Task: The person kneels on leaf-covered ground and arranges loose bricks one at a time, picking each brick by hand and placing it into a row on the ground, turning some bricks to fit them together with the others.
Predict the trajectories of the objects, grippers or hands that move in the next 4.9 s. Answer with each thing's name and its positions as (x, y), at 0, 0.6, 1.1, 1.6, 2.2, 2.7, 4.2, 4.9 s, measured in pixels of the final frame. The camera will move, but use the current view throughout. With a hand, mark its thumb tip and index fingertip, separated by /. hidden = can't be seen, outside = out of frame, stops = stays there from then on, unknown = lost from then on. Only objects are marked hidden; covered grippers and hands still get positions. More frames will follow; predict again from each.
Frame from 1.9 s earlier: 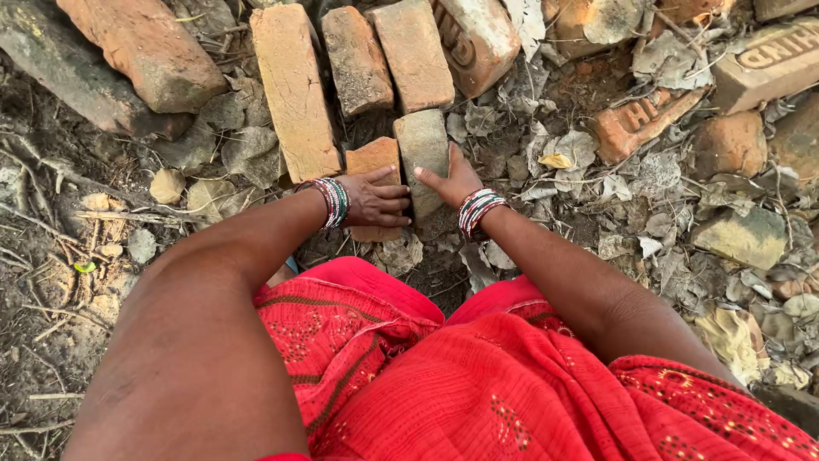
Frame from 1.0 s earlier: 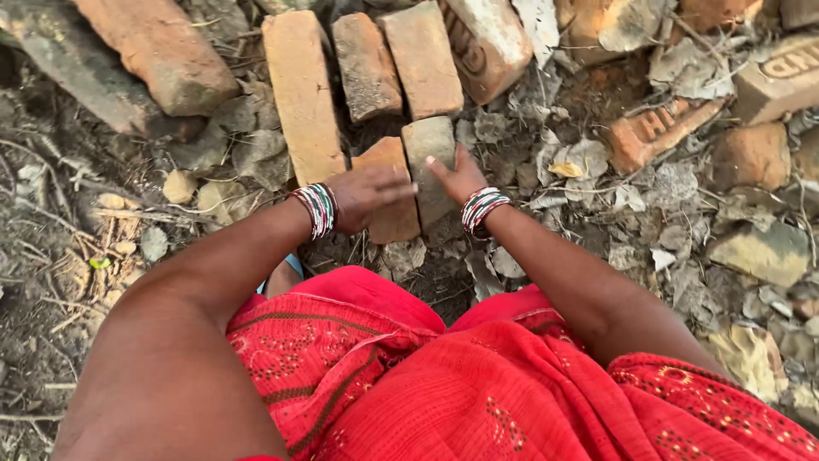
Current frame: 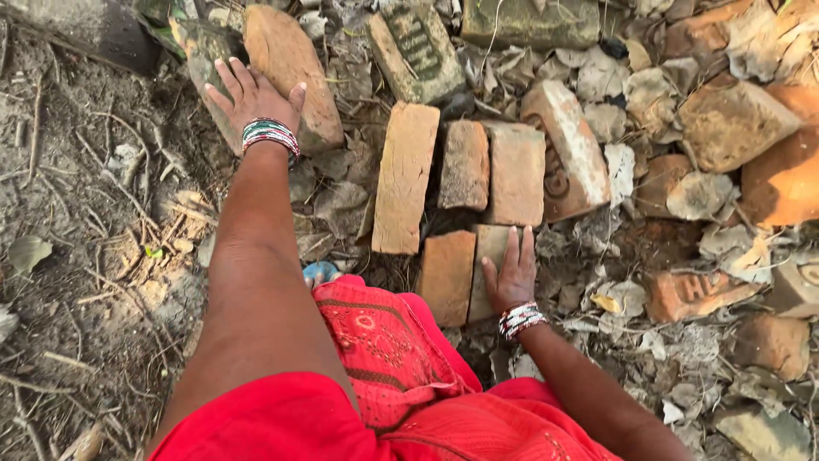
long orange HIND brick: (294, 77) (294, 46) (306, 64) (360, 135) (368, 148) stops
dark blackened brick: (218, 74) (218, 74) (218, 74) (218, 74) (245, 73) (236, 77) (336, 138) (339, 145)
white-stained orange brick: (566, 150) (566, 150) (566, 150) (566, 150) (566, 150) (566, 150) (579, 214) (580, 222)
left hand: (301, 87)/(247, 67) (319, 78)/(274, 8) (318, 66)/(269, 13) (385, 172)/(354, 134) (274, 75)/(179, 32) (269, 96)/(181, 39) (314, 163)/(247, 114) (335, 159)/(265, 114)
right hand: (485, 261)/(515, 229) (487, 255)/(517, 223) (485, 249)/(516, 217) (482, 253)/(515, 224) (487, 256)/(517, 223) (489, 255)/(520, 222) (554, 261)/(610, 231) (572, 236)/(605, 232)

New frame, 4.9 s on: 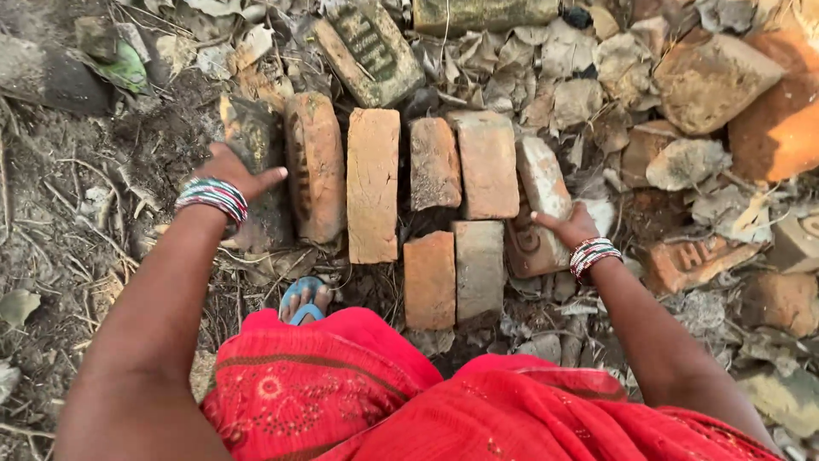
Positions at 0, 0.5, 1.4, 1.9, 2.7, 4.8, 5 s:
dark blackened brick: (256, 166) (265, 135) stops
mossy green stamped brick: (367, 54) (376, 58) (403, 49) (438, 91) (317, 48) hidden (371, 53)
left hand: (282, 174)/(205, 138) (372, 57)/(344, 8) (443, 24)/(447, 11) (493, 113)/(488, 102) (293, 30)/outside unknown
right hand: (535, 217)/(569, 208) (528, 212)/(574, 192) (543, 208)/(579, 196) (544, 208)/(579, 196) (541, 207)/(570, 194) stops

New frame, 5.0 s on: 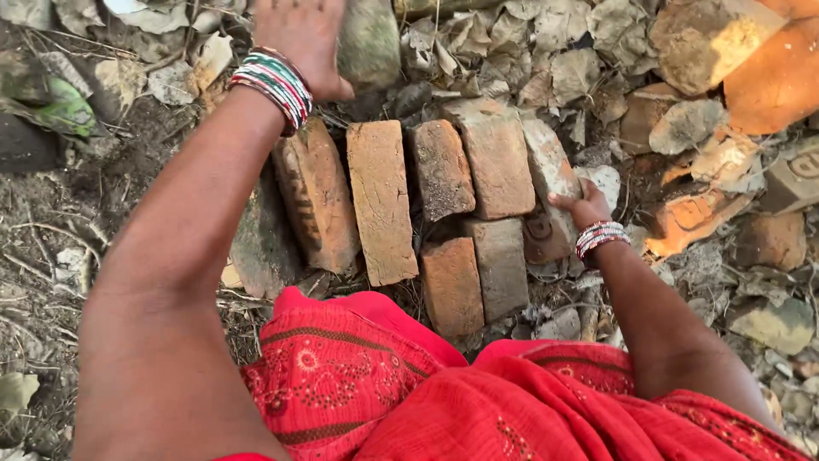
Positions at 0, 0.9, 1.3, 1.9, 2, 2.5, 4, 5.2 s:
white-stained orange brick: (549, 188) (561, 183) (561, 195) (560, 194) (559, 195) (594, 194) (559, 119) (559, 119)
mossy green stamped brick: (352, 45) (381, 70) stops
tan broken stamped brick: (710, 41) (710, 41) (710, 41) (710, 41) (710, 41) (710, 41) (710, 41) (791, 24)
left hand: (356, 97)/(345, 10) (473, 183)/(478, 118) (475, 213)/(488, 158) (483, 273)/(510, 214) (485, 300)/(517, 241) (513, 319)/(523, 247) (545, 260)/(547, 237) (556, 251)/(550, 233)
right hand: (550, 198)/(577, 179) (560, 206)/(595, 188) (559, 216)/(594, 196) (550, 223)/(589, 177) (554, 221)/(589, 173) (583, 215)/(630, 163) (705, 196)/(731, 197) (702, 67)/(757, 25)

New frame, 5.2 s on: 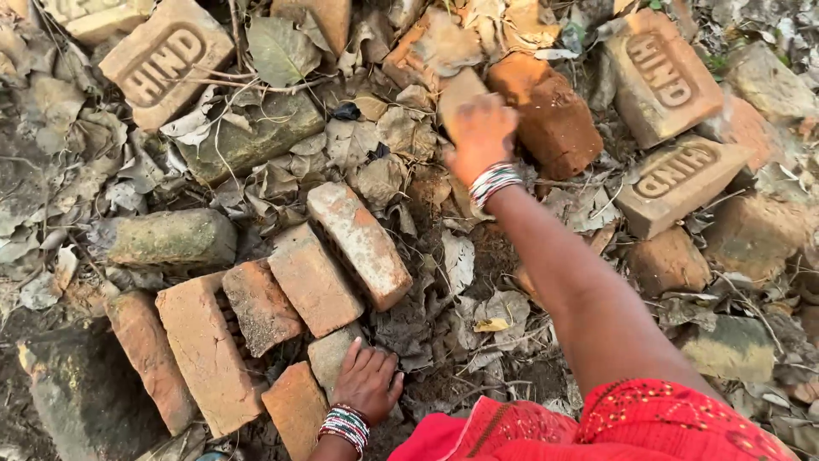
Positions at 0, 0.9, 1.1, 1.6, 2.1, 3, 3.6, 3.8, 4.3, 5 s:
tan broken stamped brick: (465, 105) (503, 208) (495, 237) (475, 251) (474, 254) (470, 298) (485, 334) (453, 347) (398, 341) (418, 342)
left hand: (401, 376)/(393, 356) (393, 369)/(387, 351) (390, 370)/(385, 349) (398, 367)/(390, 333) (400, 369)/(393, 335) (391, 368)/(388, 340) (369, 351)/(356, 322) (360, 351)/(341, 326) (380, 344)/(351, 311) (382, 341)/(357, 309)
right hand: (452, 152)/(471, 104) (501, 249)/(543, 211) (507, 280)/(537, 241) (499, 268)/(517, 253) (477, 225)/(498, 208) (482, 328)/(492, 268) (488, 354)/(513, 296) (454, 373)/(466, 321) (418, 401)/(419, 331) (402, 370)/(438, 288)

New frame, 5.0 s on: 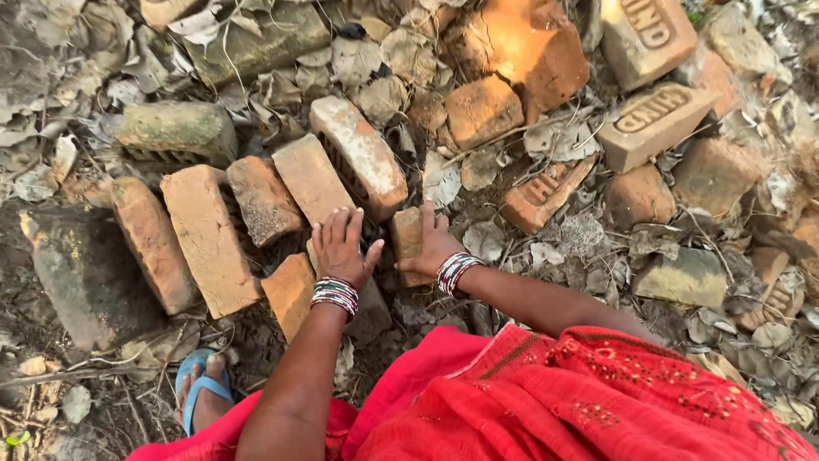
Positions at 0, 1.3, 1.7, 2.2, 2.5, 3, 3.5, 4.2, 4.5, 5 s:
tan broken stamped brick: (412, 245) (378, 269) (381, 262) stops
small rough orange brick piece: (482, 111) (482, 111) (482, 111) (472, 118) (473, 118) (487, 136) (491, 163) (497, 162) (487, 155) (399, 111)
left hand: (379, 242)/(357, 211) (367, 233)/(342, 197) (368, 230)/(344, 193) (373, 231)/(349, 194) (375, 231)/(352, 195) (372, 229)/(349, 195) (364, 231)/(340, 197) stops
right hand: (397, 269)/(433, 197) (390, 281)/(393, 233) (469, 151)/(483, 131) (462, 115)/(477, 67) (465, 120)/(470, 72) (478, 168)/(488, 129) (506, 187)/(522, 180) (492, 156)/(554, 155) (473, 157)/(525, 107) (402, 196)/(405, 155)

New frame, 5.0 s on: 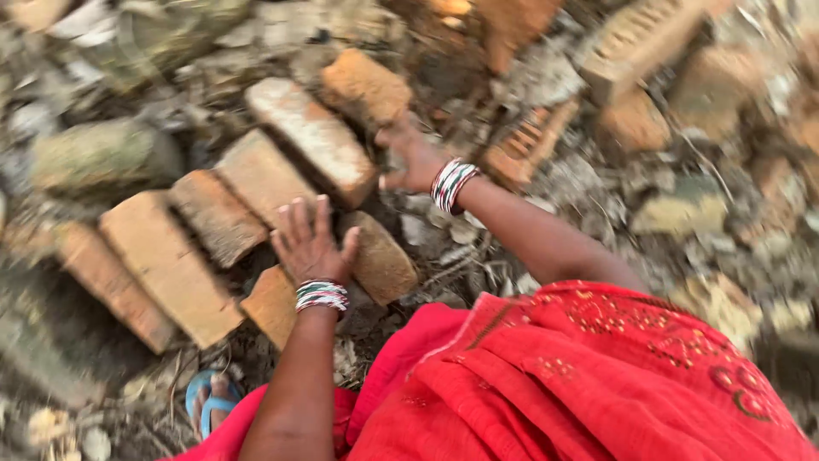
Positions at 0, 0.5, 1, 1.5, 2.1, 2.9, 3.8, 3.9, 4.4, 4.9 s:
small rough orange brick piece: (366, 87) (361, 105) stops
large red-orange broken brick: (514, 20) (514, 20) (514, 20) outside outside (462, 83) (449, 174) (450, 173) (441, 244) (394, 223)
left hand: (357, 231)/(324, 198) (349, 224)/(313, 197) (355, 217)/(321, 191) (357, 213)/(325, 185) (355, 210)/(323, 184) (358, 212)/(325, 184) (346, 241)/(302, 211) (348, 248)/(306, 218) (353, 247)/(311, 213) (371, 258)/(334, 219)
right hand: (387, 183)/(381, 137) (546, 142)/(548, 150) (498, 6)/outside (499, 24)/outside (470, 56)/outside (466, 109)/(512, 70) (451, 206)/(482, 152) (455, 203)/(484, 154) (445, 256)/(472, 211) (404, 276)/(433, 207)

